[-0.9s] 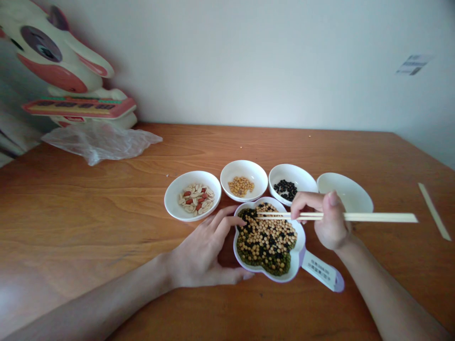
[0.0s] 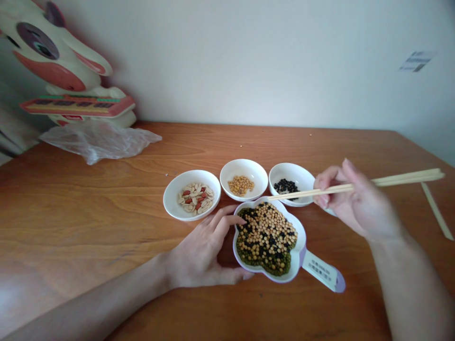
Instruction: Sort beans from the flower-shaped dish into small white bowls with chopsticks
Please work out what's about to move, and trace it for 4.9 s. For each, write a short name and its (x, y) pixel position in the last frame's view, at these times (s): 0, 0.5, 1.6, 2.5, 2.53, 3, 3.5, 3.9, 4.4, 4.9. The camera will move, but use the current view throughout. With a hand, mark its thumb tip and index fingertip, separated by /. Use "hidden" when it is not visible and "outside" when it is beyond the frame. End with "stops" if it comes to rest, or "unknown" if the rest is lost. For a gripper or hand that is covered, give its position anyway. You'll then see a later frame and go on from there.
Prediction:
pair of wooden chopsticks: (348, 188) (361, 181) (287, 167) (281, 180) (281, 181) (277, 184) (276, 182) (277, 182) (299, 182) (307, 175)
right hand: (344, 161)/(326, 192) (316, 181)/(321, 205) (274, 174)/(260, 152) (266, 172)/(274, 196) (266, 176)/(272, 196) (265, 186)/(270, 199) (271, 190)/(263, 190) (265, 186)/(265, 192) (275, 175)/(294, 204) (270, 166)/(284, 203)

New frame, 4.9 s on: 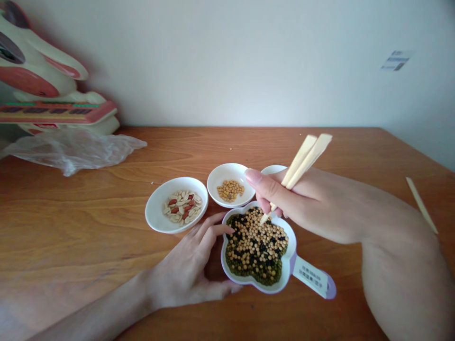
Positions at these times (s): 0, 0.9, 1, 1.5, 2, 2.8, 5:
pair of wooden chopsticks: (290, 183) (266, 189) (266, 187) (275, 176) (320, 147) (278, 185) hidden
left hand: (235, 283)/(234, 232) (235, 282)/(235, 232) (235, 281)/(236, 232) (235, 282)/(234, 231) (235, 283)/(233, 230) (238, 287)/(232, 212) (239, 285)/(234, 211)
right hand: (249, 176)/(270, 211) (236, 177)/(264, 213) (238, 176)/(260, 210) (239, 165)/(267, 203) (263, 120)/(266, 179) (235, 193)/(259, 211) unknown

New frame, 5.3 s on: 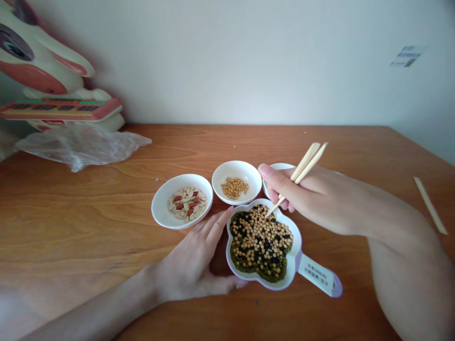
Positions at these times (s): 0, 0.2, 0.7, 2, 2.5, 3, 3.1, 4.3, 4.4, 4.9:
pair of wooden chopsticks: (292, 182) (291, 181) (287, 178) hidden (301, 179) (295, 185) (293, 186) (336, 156) (334, 157) (335, 164)
right hand: (264, 171)/(281, 205) (261, 165)/(280, 205) (258, 164)/(280, 201) unknown

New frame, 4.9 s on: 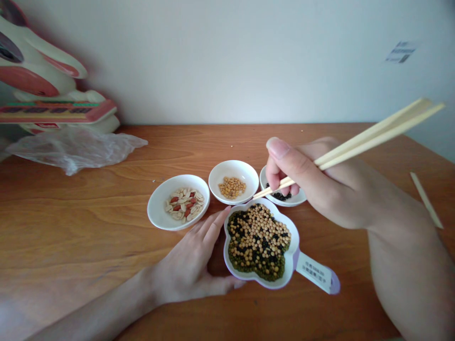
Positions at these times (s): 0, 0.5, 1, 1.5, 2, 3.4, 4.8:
pair of wooden chopsticks: (327, 161) (289, 186) (280, 189) (290, 180) (341, 186) (346, 214) (392, 222)
right hand: (266, 148)/(281, 193) (248, 186)/(271, 208) (243, 187)/(271, 208) (250, 180)/(274, 205) (299, 177)/(293, 208) (326, 195)/(309, 223) (357, 191)/(319, 215)

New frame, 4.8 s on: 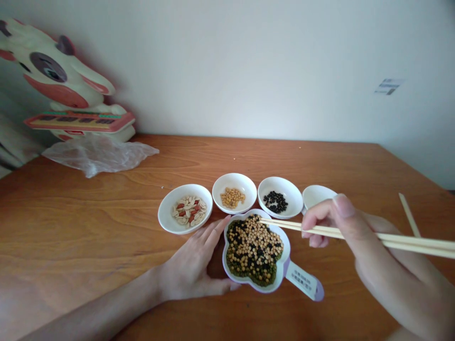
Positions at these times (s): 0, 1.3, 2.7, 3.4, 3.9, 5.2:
pair of wooden chopsticks: (352, 235) (331, 245) (325, 247) (319, 240) (317, 232) (320, 244)
right hand: (328, 209)/(303, 226) (308, 216)/(286, 243) (309, 216)/(286, 242) (317, 212)/(284, 246) (314, 205)/(283, 238) (347, 216)/(291, 231)

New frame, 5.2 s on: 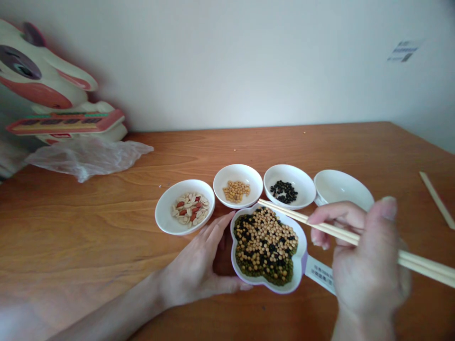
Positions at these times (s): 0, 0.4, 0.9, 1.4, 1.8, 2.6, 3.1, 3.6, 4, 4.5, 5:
pair of wooden chopsticks: (352, 238) (352, 245) (348, 246) (345, 250) (344, 249) (344, 246) (367, 250) (357, 241) (365, 247) (353, 253) (358, 252)
right hand: (389, 200)/(309, 224) (360, 210)/(299, 235) (352, 216)/(296, 239) (346, 221)/(293, 243) (344, 217)/(292, 241) (337, 213)/(294, 241) (451, 234)/(334, 238) (386, 205)/(307, 220) (402, 217)/(312, 232) (351, 219)/(297, 237) (353, 218)/(301, 238)

